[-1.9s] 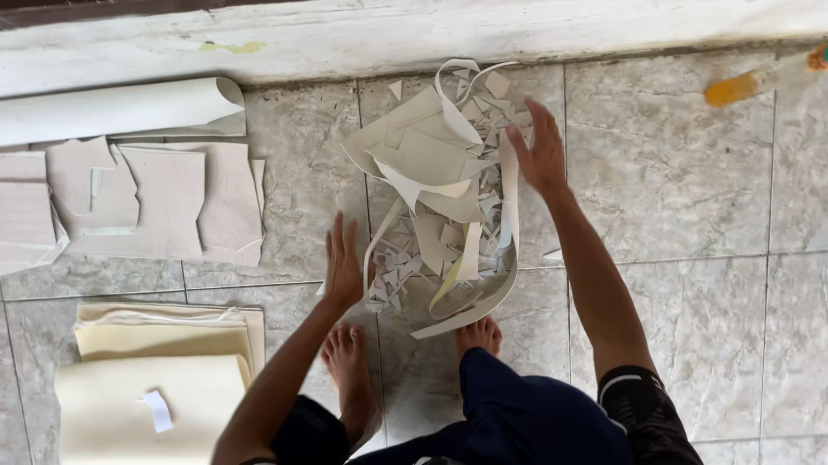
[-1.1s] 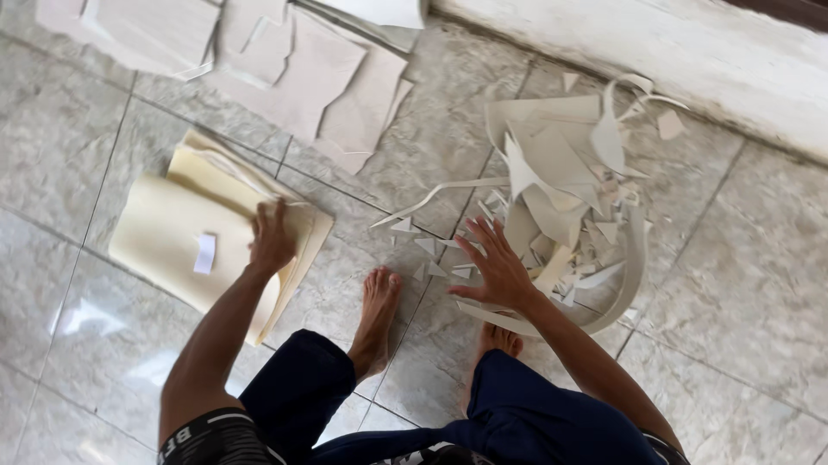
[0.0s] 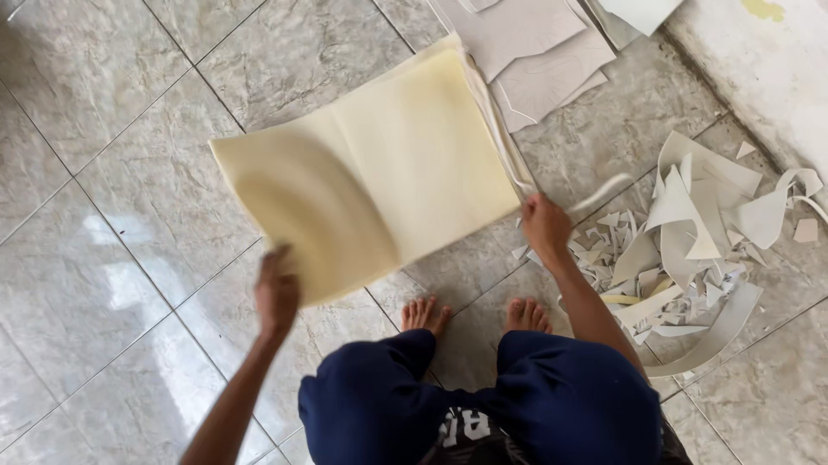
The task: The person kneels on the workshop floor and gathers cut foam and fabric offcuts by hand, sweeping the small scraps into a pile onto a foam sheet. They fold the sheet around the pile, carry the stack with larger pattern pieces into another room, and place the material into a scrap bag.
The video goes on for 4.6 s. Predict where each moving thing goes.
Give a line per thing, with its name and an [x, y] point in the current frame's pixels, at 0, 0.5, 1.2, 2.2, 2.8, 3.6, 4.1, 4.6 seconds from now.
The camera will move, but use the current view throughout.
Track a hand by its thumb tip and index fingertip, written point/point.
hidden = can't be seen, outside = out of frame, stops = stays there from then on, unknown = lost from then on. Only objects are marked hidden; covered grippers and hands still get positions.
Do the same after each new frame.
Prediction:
cream foam sheets: [369, 174] [465, 140] [392, 217] stops
small white label: [339, 143] [339, 143] [222, 194] [464, 209] stops
rolled white sheet: [640, 13] [640, 13] [640, 13] [640, 13] [640, 13] outside outside [448, 8]
stack of pale pink pattern pieces: [530, 52] [530, 52] [530, 52] [530, 52] [530, 52] [530, 52] [530, 52] outside
left hand: [282, 277]/[286, 246] [395, 225]/[392, 206] [244, 203]/[245, 200] [493, 178]/[481, 141] [483, 123]/[471, 84] [464, 120]/[469, 94] [460, 132]/[458, 104] [457, 111]/[450, 90]
right hand: [520, 201]/[528, 201] [525, 159]/[524, 149] [426, 268]/[437, 238] [537, 355]/[549, 326] [562, 67]/[605, 50] [601, 44]/[650, 6] [466, 128]/[465, 111] [526, 50]/[536, 44]

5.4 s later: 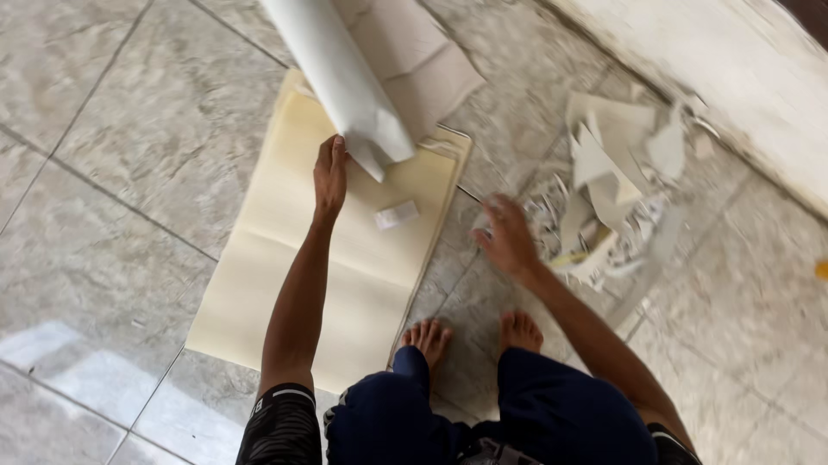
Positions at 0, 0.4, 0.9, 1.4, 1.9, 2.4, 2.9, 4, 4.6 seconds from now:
rolled white sheet: [339, 78] [318, 65] [280, 81] [280, 81] [259, 92] [125, 149] [134, 159] stops
stack of pale pink pattern pieces: [408, 58] [408, 58] [408, 58] [408, 58] [408, 58] [408, 58] outside outside outside
left hand: [341, 133]/[338, 128] [332, 134]/[326, 123] [227, 100]/[188, 57] [373, 152]/[374, 119] [273, 115]/[231, 114] [207, 169]/[151, 153] [274, 6]/[265, 16] outside [369, 47]/[325, 36]
right hand: [474, 232]/[485, 202] [457, 304]/[460, 279] unknown

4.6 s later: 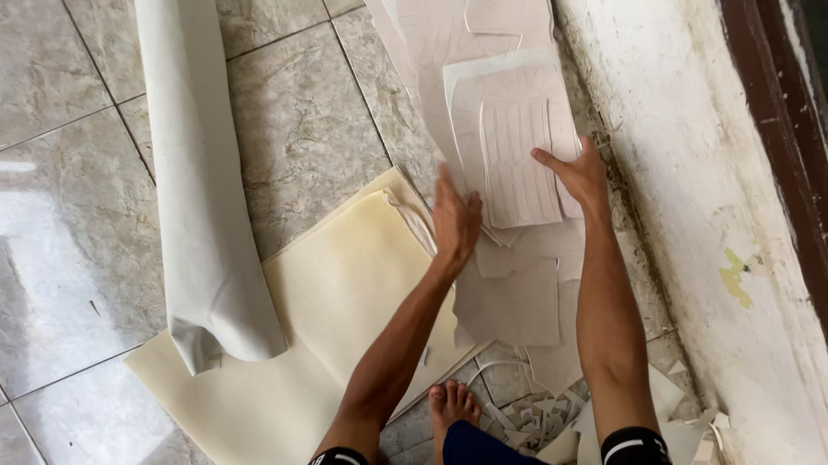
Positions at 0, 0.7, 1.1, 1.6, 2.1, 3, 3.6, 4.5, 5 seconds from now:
small white label: [405, 351] [405, 351] [405, 351] [405, 351] [405, 351] [460, 415] outside outside outside
rolled white sheet: [201, 174] [201, 174] [201, 174] [201, 174] [201, 174] [295, 226] [519, 363] [522, 367] [430, 282]
stack of pale pink pattern pieces: [511, 161] [515, 175] [570, 170] [509, 233] stops
left hand: [478, 191]/[447, 160] [467, 193]/[444, 188] [558, 229]/[563, 168] [414, 220]/[400, 177] [167, 386]/[134, 383] [306, 261]/[302, 226] [502, 420]/[506, 380] [495, 428]/[502, 388] [446, 378]/[448, 334]
right hand: [534, 151]/[582, 136] [554, 170]/[580, 165] [576, 159]/[585, 155] [531, 192]/[562, 167] [349, 329]/[336, 283] [469, 397]/[470, 383] outside outside outside

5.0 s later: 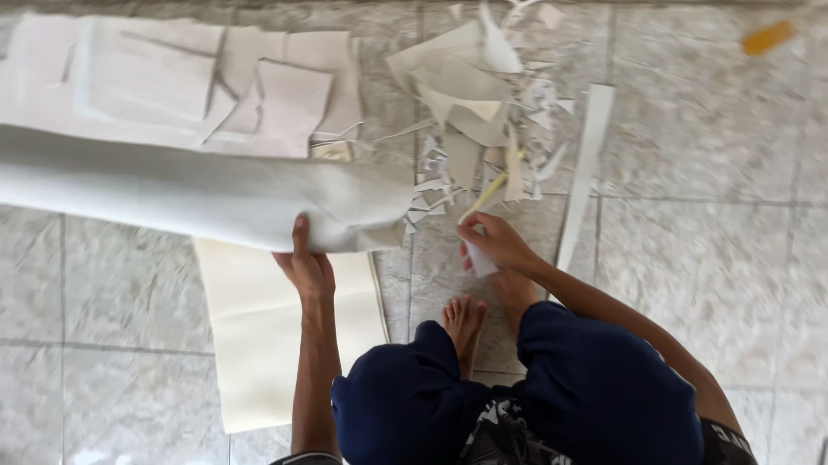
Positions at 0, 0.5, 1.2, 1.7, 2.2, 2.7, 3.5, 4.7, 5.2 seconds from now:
small white label: [480, 258] [482, 267] [484, 219] [486, 243] stops
rolled white sheet: [194, 194] [165, 70] [305, 40] stops
bunch of large white offcuts: [459, 88] [459, 88] [459, 88] [459, 88] [459, 88] [494, 72] [477, 159] [276, 328] [281, 308]
left hand: [302, 219]/[279, 202] [170, 76]/[184, 51] [339, 222]/[303, 211] [370, 259]/[331, 247] [412, 192]/[400, 151] [455, 102]/[453, 82] [484, 206]/[474, 170] [300, 383]/[276, 408] [246, 345]/[221, 342]
right hand: [459, 229]/[461, 234] [453, 238]/[452, 245] [478, 212]/[474, 209] [469, 225]/[479, 186] [499, 173]/[501, 114] [544, 174]/[576, 115] [472, 176]/[491, 150] [323, 319]/[280, 282] [408, 184]/[383, 155]

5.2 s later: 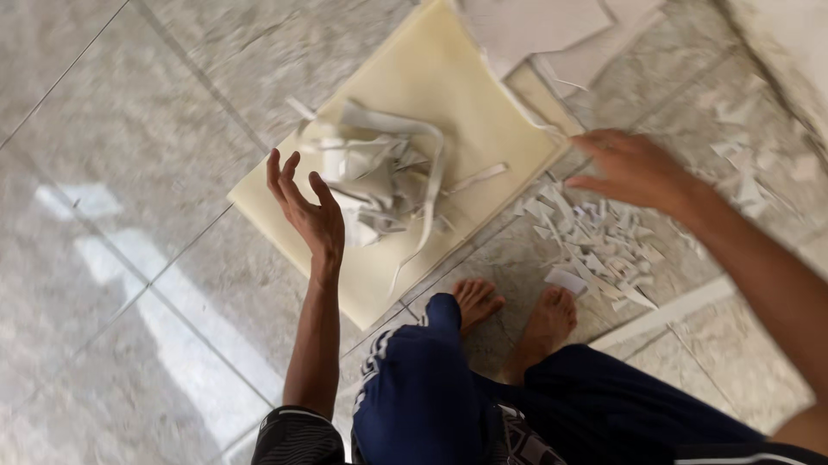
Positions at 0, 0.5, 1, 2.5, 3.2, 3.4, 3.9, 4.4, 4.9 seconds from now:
small white label: [565, 280] [565, 280] [565, 280] [562, 296] [465, 131] [493, 43] [516, 7] stops
pile of small white scraps: [608, 239] [608, 239] [608, 239] [607, 228] [605, 222] [605, 222] [605, 234] [622, 227] [610, 217]
long white strip: [679, 307] [679, 307] [679, 307] [674, 209] [662, 226] [662, 226] [638, 236] [630, 239] [605, 271]
left hand: [316, 178]/[301, 157] [550, 184]/[565, 161] [687, 122]/[716, 79] [533, 288]/[541, 274] [460, 136]/[453, 130] [488, 92]/[465, 56] [570, 236]/[591, 216] [614, 223]/[629, 209] [554, 251]/[567, 228]
right hand: [573, 187]/[576, 140] [779, 164]/[811, 155] [779, 139]/[816, 129] [599, 286]/[653, 280] [646, 243]/[697, 234] [651, 244]/[704, 234] [576, 274]/[645, 237] [567, 245]/[633, 223] [605, 215]/[624, 202]

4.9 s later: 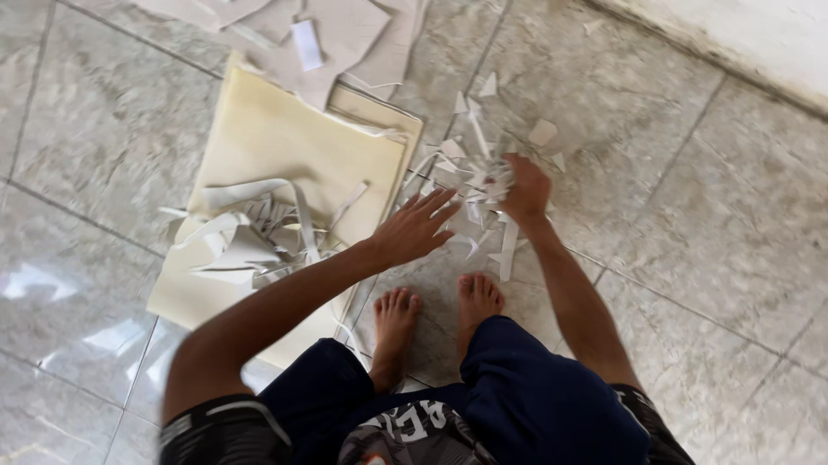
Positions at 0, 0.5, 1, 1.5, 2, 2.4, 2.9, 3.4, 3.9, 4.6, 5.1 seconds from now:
cream foam sheets: [287, 213] [287, 213] [290, 205] [270, 219] stops
pile of small white scraps: [489, 181] [381, 166] [262, 257] [253, 263] stops
long white strip: [508, 232] [463, 226] [321, 300] [276, 271] stops
left hand: [447, 236]/[451, 210] [222, 321]/[191, 323] [246, 316]/[228, 314] [255, 283]/[209, 280] [399, 215]/[391, 189] [403, 220]/[391, 203] [369, 245]/[363, 227] [406, 210]/[378, 178] [429, 195]/[406, 168] [452, 194]/[427, 166] [453, 205]/[426, 176]
right hand: [496, 178]/[506, 158] [382, 173]/[392, 157] [284, 283]/[239, 240] [346, 265]/[334, 248] [482, 106]/[485, 55] [420, 115]/[420, 76] [390, 204]/[368, 168] [423, 188]/[409, 154] [409, 156]/[403, 112] [522, 117]/[547, 77] [495, 91]/[546, 34]

